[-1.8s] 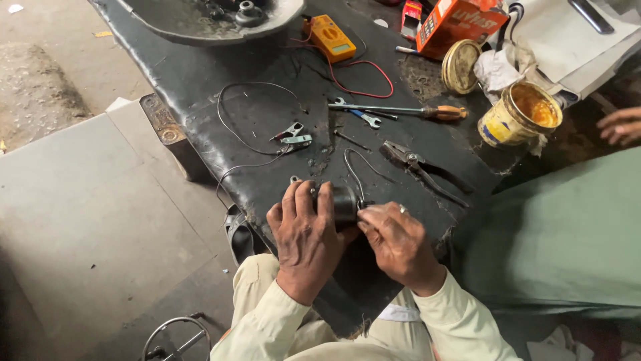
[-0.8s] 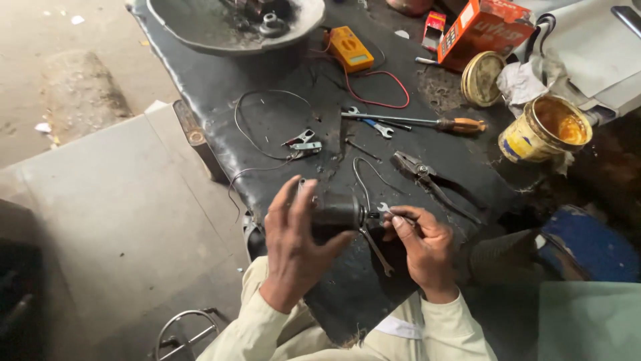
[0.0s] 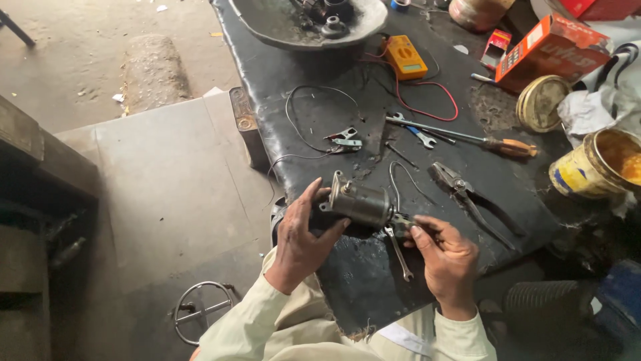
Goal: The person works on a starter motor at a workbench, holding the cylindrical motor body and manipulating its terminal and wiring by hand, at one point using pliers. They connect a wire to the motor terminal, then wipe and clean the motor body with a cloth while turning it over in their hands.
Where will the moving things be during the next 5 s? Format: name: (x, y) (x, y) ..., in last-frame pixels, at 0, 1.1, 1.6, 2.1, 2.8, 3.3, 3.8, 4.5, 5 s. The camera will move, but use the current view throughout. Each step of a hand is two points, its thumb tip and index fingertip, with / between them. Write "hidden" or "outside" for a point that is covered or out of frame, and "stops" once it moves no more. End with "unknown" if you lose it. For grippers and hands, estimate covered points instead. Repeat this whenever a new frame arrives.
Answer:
cylindrical starter motor: (359, 204) (377, 193) (370, 186) (368, 185) (370, 182) (370, 183) stops
small silver wrench: (411, 224) (418, 207) (402, 196) (387, 192) (393, 189) (393, 194) (428, 202) (407, 198) (392, 195)
left hand: (345, 222)/(317, 178) (389, 219)/(366, 145) (377, 218)/(360, 149) (378, 215)/(361, 146) (385, 202)/(356, 144) (384, 208)/(360, 142) stops
right hand: (416, 230)/(415, 218) (426, 213)/(423, 204) (422, 203)/(409, 193) (406, 196)/(396, 192) (400, 187)/(401, 180) (396, 193)/(402, 192) (433, 205)/(433, 202) (406, 195)/(405, 194) (395, 196)/(400, 190)

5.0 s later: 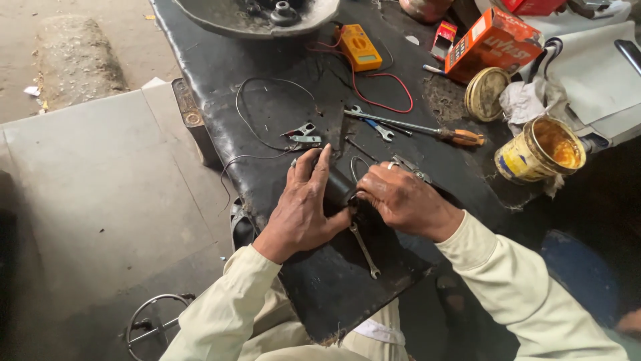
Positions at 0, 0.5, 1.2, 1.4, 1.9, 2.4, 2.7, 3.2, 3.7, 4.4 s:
small silver wrench: (357, 196) hidden hidden hidden (372, 210) (375, 210) (375, 216) (374, 210) (372, 205) (370, 199)
right hand: (360, 196)/(365, 190) (363, 201)/(371, 206) (365, 202)/(376, 215) (368, 202)/(378, 218) (381, 214)/(375, 203) (381, 215)/(383, 206) (376, 227)/(383, 216) (374, 224)/(379, 214) (366, 222)/(372, 218) (367, 206)/(374, 216)

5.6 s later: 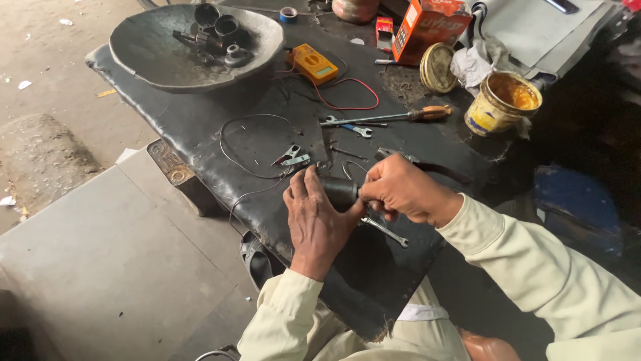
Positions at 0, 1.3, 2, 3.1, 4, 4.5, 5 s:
cylindrical starter motor: (339, 193) (337, 192) (336, 195) (339, 209) (346, 216) (343, 223) (347, 222)
small silver wrench: hidden hidden (412, 185) (432, 198) (442, 180) (442, 170) (442, 170)
longer silver wrench: (386, 232) (386, 232) (386, 232) (419, 180) (413, 171) (407, 190) (408, 158)
dark-handled pliers: (421, 164) (421, 164) (421, 164) (421, 164) (421, 164) (421, 146) (431, 131)
left hand: (362, 203)/(311, 166) (365, 200)/(310, 166) (360, 207)/(312, 168) (314, 198)/(309, 186) (340, 245)/(317, 229) (321, 220)/(309, 225) (318, 206)/(317, 223)
right hand: (361, 193)/(367, 202) (361, 183)/(360, 183) (403, 179)/(398, 179) (409, 202)/(412, 193) (417, 187)/(418, 183) (424, 155)/(428, 150) (420, 166)/(424, 164)

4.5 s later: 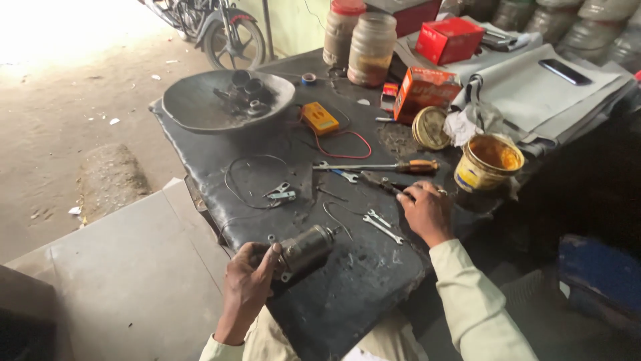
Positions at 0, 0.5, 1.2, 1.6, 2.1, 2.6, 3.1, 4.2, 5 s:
cylindrical starter motor: (302, 252) (305, 251) (299, 264) (296, 272) (299, 267) (298, 262) (298, 263) (302, 264) (304, 265)
longer silver wrench: (383, 230) (385, 199) (383, 189) stops
dark-handled pliers: (391, 187) (388, 170) stops
left hand: (278, 246)/(273, 250) (277, 232)/(278, 249) (270, 240)/(281, 247) (269, 237)/(279, 247) (273, 232)/(281, 245) (280, 222)/(289, 234) stops
right hand: (399, 197)/(405, 192) (392, 206)/(398, 205) (342, 261)/(343, 271) (349, 272)/(348, 273) (351, 270)/(349, 273) (350, 274)/(346, 265) (340, 275)/(347, 266) (346, 277)/(349, 267) (349, 263)/(351, 265)

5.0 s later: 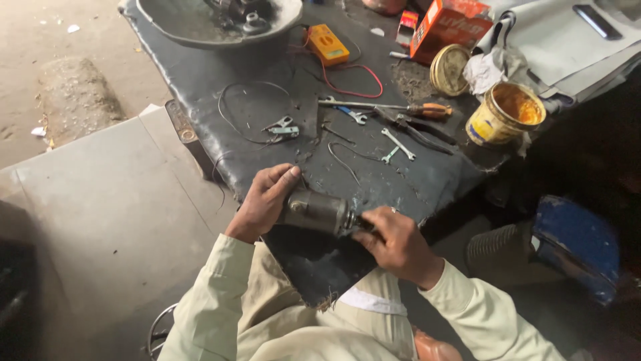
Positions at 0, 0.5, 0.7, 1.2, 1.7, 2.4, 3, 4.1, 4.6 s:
cylindrical starter motor: (317, 213) (312, 212) (316, 209) (316, 205) (319, 204) (316, 205) (317, 208) (320, 208) (307, 202)
left hand: (296, 171)/(300, 185) (294, 170)/(300, 184) (294, 169)/(297, 185) (291, 165)/(295, 180) (292, 165)/(302, 179) (292, 165)/(293, 182) (294, 167)/(294, 186) (294, 176)/(299, 184) (288, 165)/(287, 180)
right hand: (365, 214)/(365, 217) (358, 228)/(362, 216) (367, 215)/(365, 210) (372, 204)/(369, 214) (371, 198)/(372, 205) (366, 209)/(368, 203) (366, 205)/(362, 207) (374, 208)/(377, 186) (302, 238)/(312, 199)

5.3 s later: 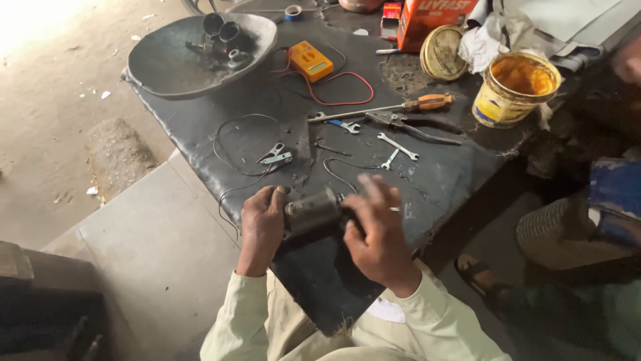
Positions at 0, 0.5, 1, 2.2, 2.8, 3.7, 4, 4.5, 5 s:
cylindrical starter motor: (312, 213) (310, 214) (308, 211) (313, 214) (300, 202) (306, 203) (306, 203) (306, 203) hidden
wire with alligator clip: (277, 159) (277, 159) (277, 159) (277, 159) (277, 159) (271, 144) (286, 139) (320, 97) (427, 22)
left hand: (281, 187)/(283, 190) (277, 189)/(282, 189) (275, 187)/(278, 188) (307, 242)/(275, 191) (297, 224)/(253, 197) (256, 208)/(239, 189) (282, 153)/(271, 135) (326, 124)/(313, 77) (398, 63)/(396, 46)
right hand: (350, 223)/(356, 193) (357, 218)/(366, 175) (345, 230)/(327, 200) (375, 213)/(374, 191) (387, 162)/(389, 149) (267, 150)/(264, 140) (288, 131)/(286, 125) (323, 111)/(315, 93) (427, 19)/(431, 2)

